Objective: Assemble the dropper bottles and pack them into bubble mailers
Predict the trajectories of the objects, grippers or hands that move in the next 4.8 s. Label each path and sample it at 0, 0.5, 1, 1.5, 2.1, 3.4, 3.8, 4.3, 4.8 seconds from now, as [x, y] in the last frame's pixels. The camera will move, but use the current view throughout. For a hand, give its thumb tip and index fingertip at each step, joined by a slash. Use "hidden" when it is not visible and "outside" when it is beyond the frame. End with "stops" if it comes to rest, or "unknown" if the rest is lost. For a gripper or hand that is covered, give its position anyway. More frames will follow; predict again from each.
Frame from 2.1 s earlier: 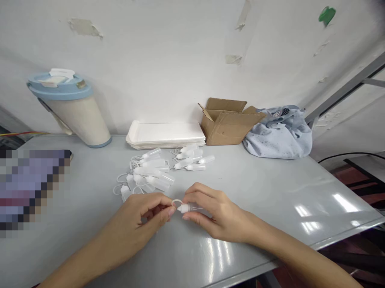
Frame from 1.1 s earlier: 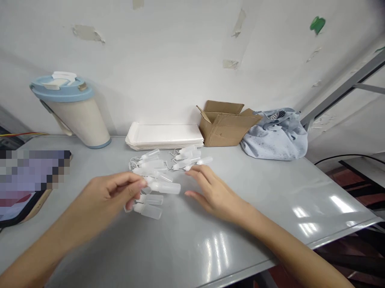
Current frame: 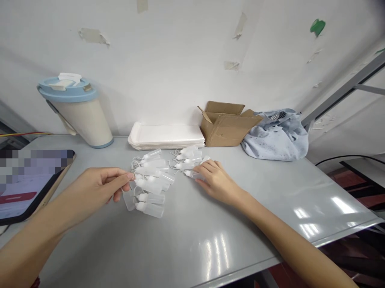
translucent dropper bottle with tethered cap: [194, 174] [193, 174] [189, 182] [187, 186] [187, 188] [183, 196] [184, 196] stops
left hand: [137, 175]/[130, 189] [137, 170]/[134, 172] [164, 189]/[166, 195] [166, 189]/[164, 204] [166, 191]/[164, 208] [170, 194]/[165, 213] [169, 196]/[165, 215] [169, 196]/[164, 216] [170, 199]/[165, 220]
right hand: [197, 179]/[193, 173] [195, 178]/[191, 172] [198, 186]/[188, 180] [196, 190]/[188, 184] [195, 193]/[188, 186] [193, 199]/[186, 192] [191, 203]/[184, 194] [191, 203]/[186, 195] [190, 204]/[186, 199]

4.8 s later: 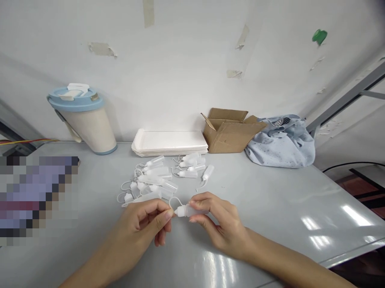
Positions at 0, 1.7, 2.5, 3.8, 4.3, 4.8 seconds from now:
translucent dropper bottle with tethered cap: [189, 210] [145, 210] hidden hidden hidden hidden
translucent dropper bottle with tethered cap: [208, 173] [205, 181] [194, 211] [189, 212] [186, 223] [186, 221]
right hand: [195, 216]/[190, 211] [209, 184]/[199, 184] [193, 219]/[182, 211] [192, 220]/[180, 213] [191, 228]/[177, 224] [190, 227]/[175, 223]

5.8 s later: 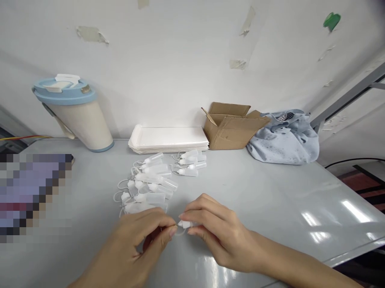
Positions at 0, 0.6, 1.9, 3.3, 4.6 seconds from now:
translucent dropper bottle with tethered cap: [188, 224] [187, 223] [156, 186] [149, 188] hidden
translucent dropper bottle with tethered cap: [188, 172] [188, 172] [188, 172] [188, 194] [191, 198]
left hand: [173, 227]/[171, 243] [175, 227]/[175, 240] [142, 179]/[138, 190] unknown
right hand: [193, 231]/[180, 221] [194, 229]/[182, 221] [196, 193]/[188, 182] [202, 199]/[198, 190] [203, 199]/[202, 197]

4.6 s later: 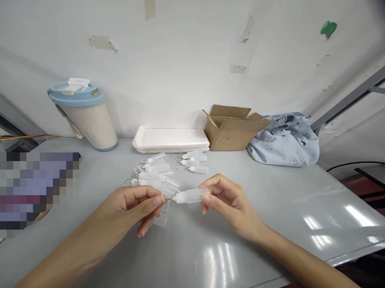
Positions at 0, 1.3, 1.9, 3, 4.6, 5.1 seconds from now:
translucent dropper bottle with tethered cap: [191, 196] [188, 199] [185, 202] [189, 197] [152, 179] [154, 186]
left hand: [165, 195]/[156, 217] [166, 194]/[159, 215] [166, 196]/[161, 216] [161, 189]/[166, 207] [129, 175]/[125, 187] [137, 180]/[128, 195]
right hand: [203, 196]/[202, 195] [198, 204]/[198, 200] [193, 208]/[196, 204] [197, 201]/[200, 200] [199, 188]/[194, 176] [201, 189]/[195, 185]

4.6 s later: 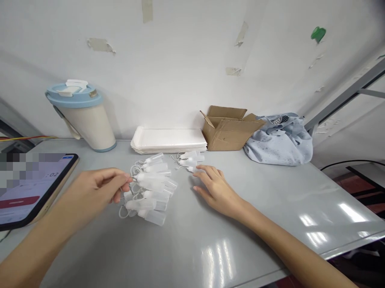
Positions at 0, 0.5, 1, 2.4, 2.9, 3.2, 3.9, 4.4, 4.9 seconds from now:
translucent dropper bottle with tethered cap: [194, 169] [194, 175] [192, 181] [185, 198] [184, 201] [185, 201] [185, 202] [185, 203] [185, 210]
left hand: [127, 175]/[123, 187] [135, 180]/[127, 195] unknown
right hand: [196, 187]/[192, 176] [198, 188]/[193, 184] [202, 185]/[196, 190] [198, 201]/[193, 210] [197, 204]/[193, 214] [197, 204]/[194, 215] [199, 205]/[194, 216] [199, 208]/[194, 219] [202, 214]/[192, 226]

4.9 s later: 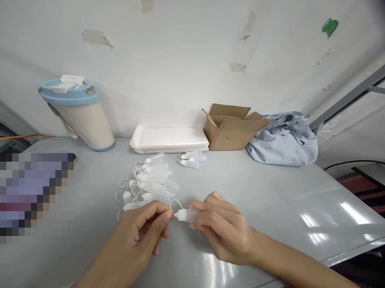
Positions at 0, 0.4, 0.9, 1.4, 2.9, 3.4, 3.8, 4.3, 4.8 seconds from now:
translucent dropper bottle with tethered cap: [188, 215] [187, 217] [188, 209] [188, 214] [148, 190] [146, 197] hidden hidden hidden
translucent dropper bottle with tethered cap: [190, 164] [190, 164] [190, 164] [190, 164] [190, 164] [191, 170] [195, 176] [194, 198] [198, 196]
left hand: [174, 210]/[164, 238] [175, 211]/[163, 239] [172, 203]/[164, 230] [172, 208]/[164, 237] [132, 182]/[109, 203] [133, 181]/[111, 205] unknown
right hand: [205, 219]/[195, 232] [205, 223]/[193, 233] [195, 219]/[190, 204] [194, 225]/[186, 208] [194, 187]/[191, 174] [200, 182]/[192, 179] [209, 183]/[202, 182] [207, 199]/[205, 192] [210, 195]/[210, 189]

